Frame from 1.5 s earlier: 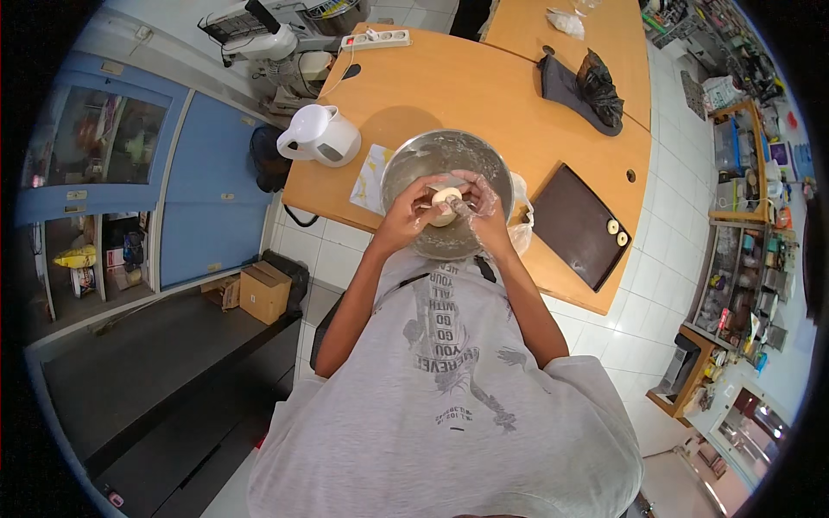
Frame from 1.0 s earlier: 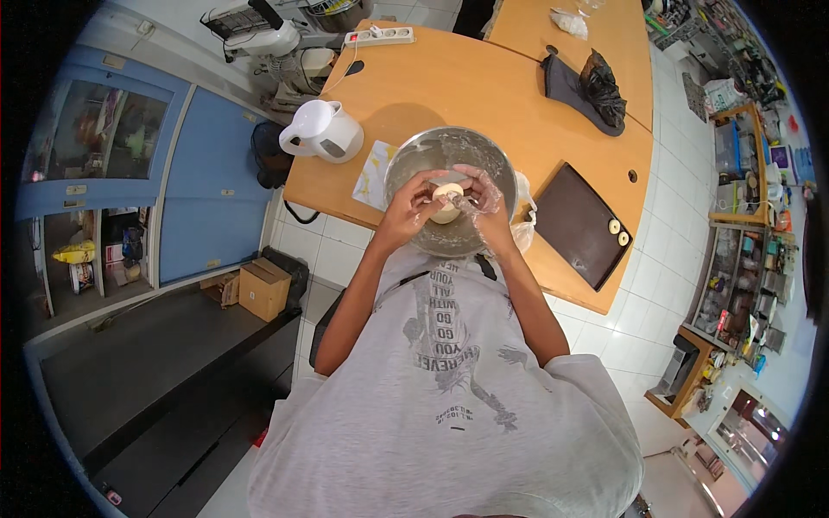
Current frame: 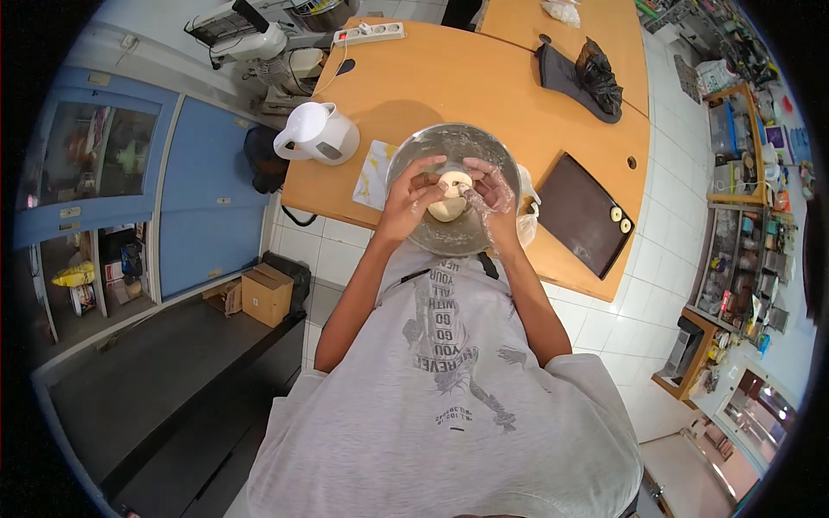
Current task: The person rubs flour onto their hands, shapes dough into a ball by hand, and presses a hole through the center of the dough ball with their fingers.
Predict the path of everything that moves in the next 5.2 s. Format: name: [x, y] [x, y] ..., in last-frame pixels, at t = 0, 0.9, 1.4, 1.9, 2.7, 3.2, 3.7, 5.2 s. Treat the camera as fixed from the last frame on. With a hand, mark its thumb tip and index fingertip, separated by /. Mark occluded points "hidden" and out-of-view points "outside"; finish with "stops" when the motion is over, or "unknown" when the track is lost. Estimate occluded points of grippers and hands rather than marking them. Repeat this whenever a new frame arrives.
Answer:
small round piece of pale dough: [455, 184] [436, 184] [431, 186] [431, 193] [445, 196] [486, 196] [505, 194] [455, 191]
left hand: [443, 190]/[443, 160] [436, 189]/[438, 162] [424, 193]/[439, 158] [423, 198]/[439, 164] [438, 199]/[453, 169] [477, 205]/[486, 175] [500, 202]/[502, 180] [453, 195]/[451, 177]
right hand: [460, 193]/[467, 162] [438, 192]/[444, 178] [436, 196]/[439, 179] [433, 202]/[439, 186] [444, 208]/[453, 191] [490, 206]/[494, 185] [510, 205]/[510, 184] [459, 198]/[458, 181]

